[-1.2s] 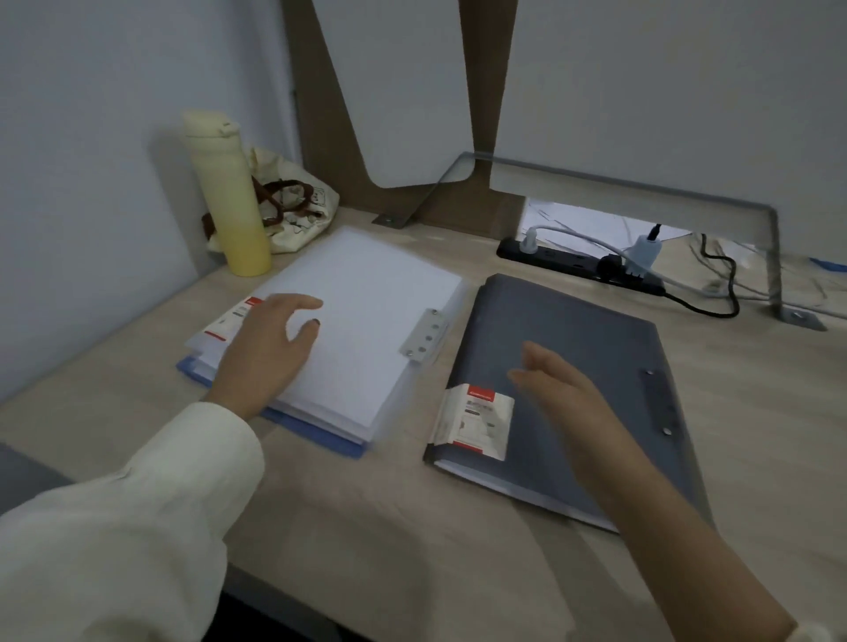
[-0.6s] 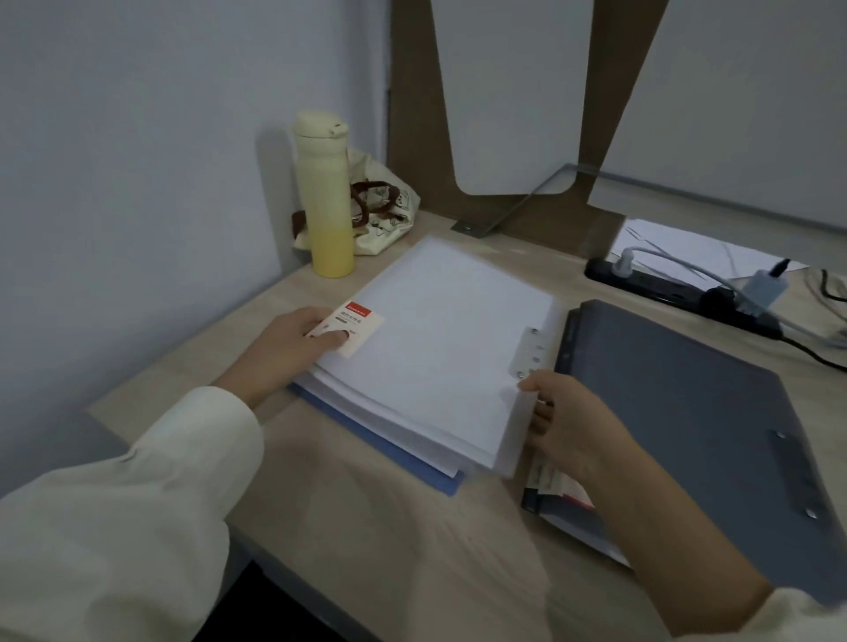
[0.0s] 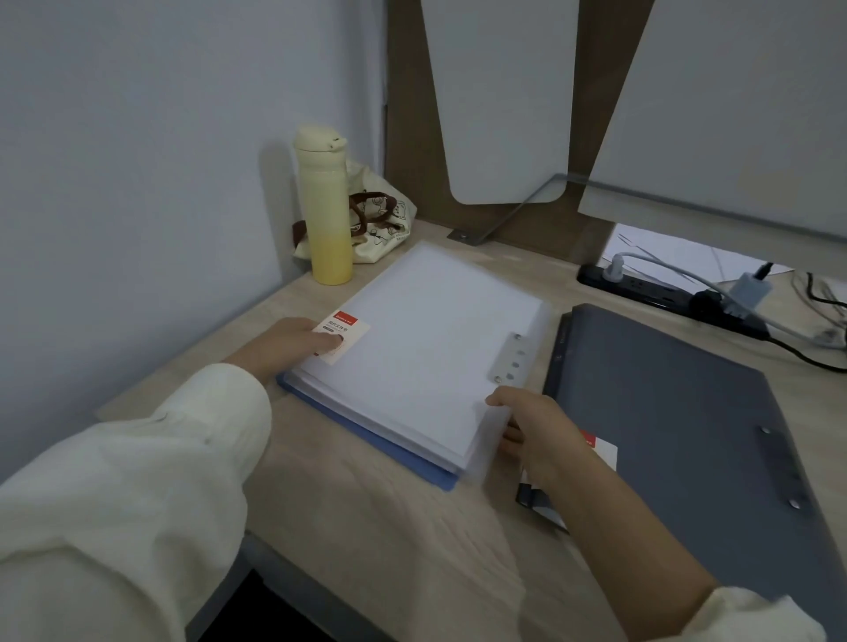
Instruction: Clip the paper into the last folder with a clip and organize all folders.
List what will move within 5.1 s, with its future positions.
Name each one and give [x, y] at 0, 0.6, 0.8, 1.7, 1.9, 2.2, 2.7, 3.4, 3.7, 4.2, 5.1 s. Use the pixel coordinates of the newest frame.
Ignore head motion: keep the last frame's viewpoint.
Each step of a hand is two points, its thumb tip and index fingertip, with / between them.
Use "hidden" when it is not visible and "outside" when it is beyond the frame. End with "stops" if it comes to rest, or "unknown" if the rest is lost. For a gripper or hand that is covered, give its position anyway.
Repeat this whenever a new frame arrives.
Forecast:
translucent white folder with papers: [422, 351] [451, 325] [533, 291] [705, 438] [702, 439] [702, 439] [702, 439] [702, 439] [702, 439] [673, 543] [452, 335]
blue folder: [377, 443] [377, 443] [377, 443] [377, 443] [377, 443] [424, 365] [401, 359] [730, 325] [728, 445] [694, 425] [469, 271]
dark gray folder: [672, 443] [672, 443] [672, 443] [672, 443] [672, 443] [672, 443] [672, 443] [672, 443] [672, 443] [669, 557] [454, 347]
left hand: [342, 334]/[331, 332] [370, 312]/[367, 333] [427, 317]/[433, 325] [611, 424]/[604, 407] [519, 372]/[500, 344] [345, 355]/[308, 331] [341, 374]/[344, 354] [587, 304]/[570, 280] [623, 421]/[617, 394] [588, 405]/[592, 378] [342, 269]/[364, 265]
right hand: [478, 400]/[490, 398] [515, 364]/[515, 348] [623, 359]/[616, 321] [804, 512]/[844, 499] [758, 402]/[770, 350] [448, 388]/[456, 387] [480, 365]/[481, 364] [809, 367]/[805, 326] [813, 489]/[809, 460] [779, 474]/[772, 442] [522, 303]/[526, 289]

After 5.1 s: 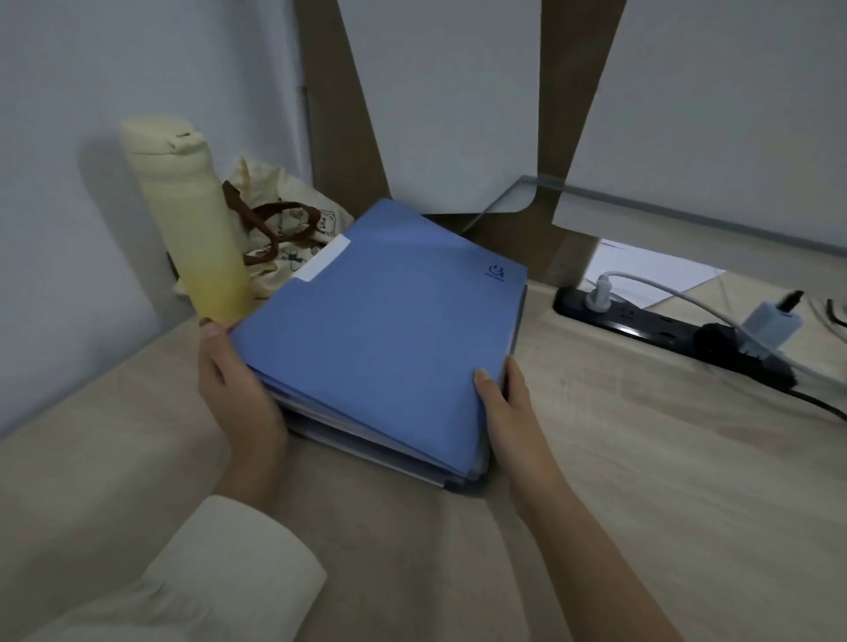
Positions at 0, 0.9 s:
left hand: [205, 331]/[243, 321] [232, 333]/[240, 369]
right hand: [476, 366]/[481, 344] [494, 346]/[506, 328]

